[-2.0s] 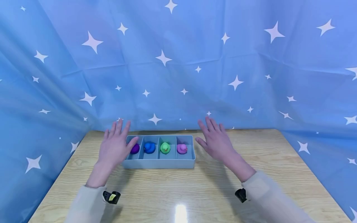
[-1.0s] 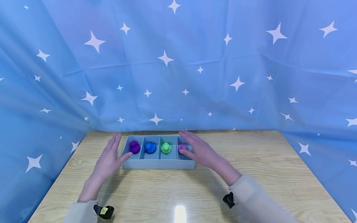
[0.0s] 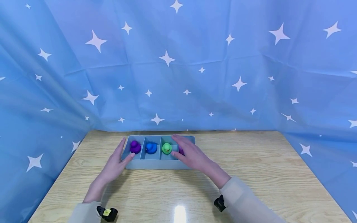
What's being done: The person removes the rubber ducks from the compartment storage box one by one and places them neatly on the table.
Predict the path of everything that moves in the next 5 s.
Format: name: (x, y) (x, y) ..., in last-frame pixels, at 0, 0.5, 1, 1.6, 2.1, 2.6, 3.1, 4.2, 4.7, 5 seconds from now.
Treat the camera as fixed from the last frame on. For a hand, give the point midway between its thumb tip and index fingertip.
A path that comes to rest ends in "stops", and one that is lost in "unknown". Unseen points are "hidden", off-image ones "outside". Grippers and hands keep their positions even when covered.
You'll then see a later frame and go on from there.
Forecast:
right hand: (176, 145) (179, 145) (184, 144) (188, 143) (189, 147) stops

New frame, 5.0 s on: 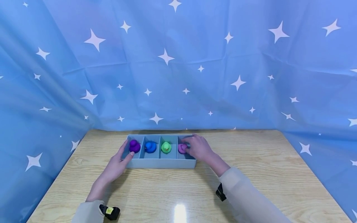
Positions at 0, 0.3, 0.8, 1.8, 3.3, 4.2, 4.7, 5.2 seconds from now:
pink rubber duck: (182, 149) (182, 149) (182, 149) (182, 150) (206, 141) (211, 147) (210, 150) (208, 152)
right hand: (187, 146) (187, 146) (185, 148) (185, 150) (209, 140) (216, 146) (214, 149) (212, 151)

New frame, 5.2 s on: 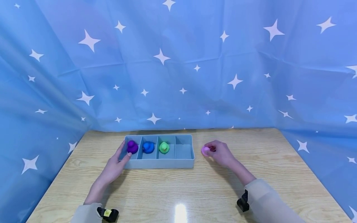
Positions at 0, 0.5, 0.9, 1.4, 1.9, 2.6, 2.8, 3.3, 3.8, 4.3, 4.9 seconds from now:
right hand: (210, 150) (210, 148) (206, 144) (195, 144) (187, 147) (183, 150) (182, 151) (180, 154) (178, 156) (176, 153) (169, 149)

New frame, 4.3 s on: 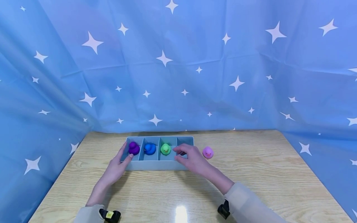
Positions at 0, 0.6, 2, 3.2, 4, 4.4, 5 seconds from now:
green rubber duck: (166, 149) (166, 149) (166, 149) (165, 150) (164, 151) (164, 152) (181, 143)
right hand: (177, 154) (171, 151) (165, 146) (167, 149) (166, 151) (165, 151) (184, 143)

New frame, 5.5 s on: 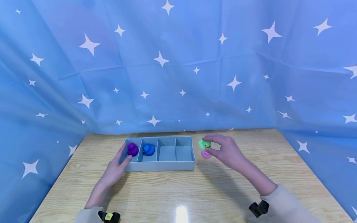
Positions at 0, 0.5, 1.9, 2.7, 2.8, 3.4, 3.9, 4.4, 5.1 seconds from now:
green rubber duck: (205, 144) (225, 145) (230, 153) (220, 154) stops
right hand: (209, 145) (229, 146) (234, 154) (224, 155) (224, 155) (224, 155) (223, 154) (221, 149) (206, 150)

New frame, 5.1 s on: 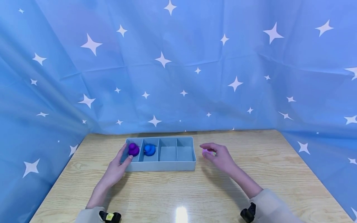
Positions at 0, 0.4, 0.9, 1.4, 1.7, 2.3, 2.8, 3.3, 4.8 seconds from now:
right hand: (207, 150) (198, 151) (192, 150) (187, 150) (185, 151) (184, 152) (184, 152) (184, 153) (176, 150)

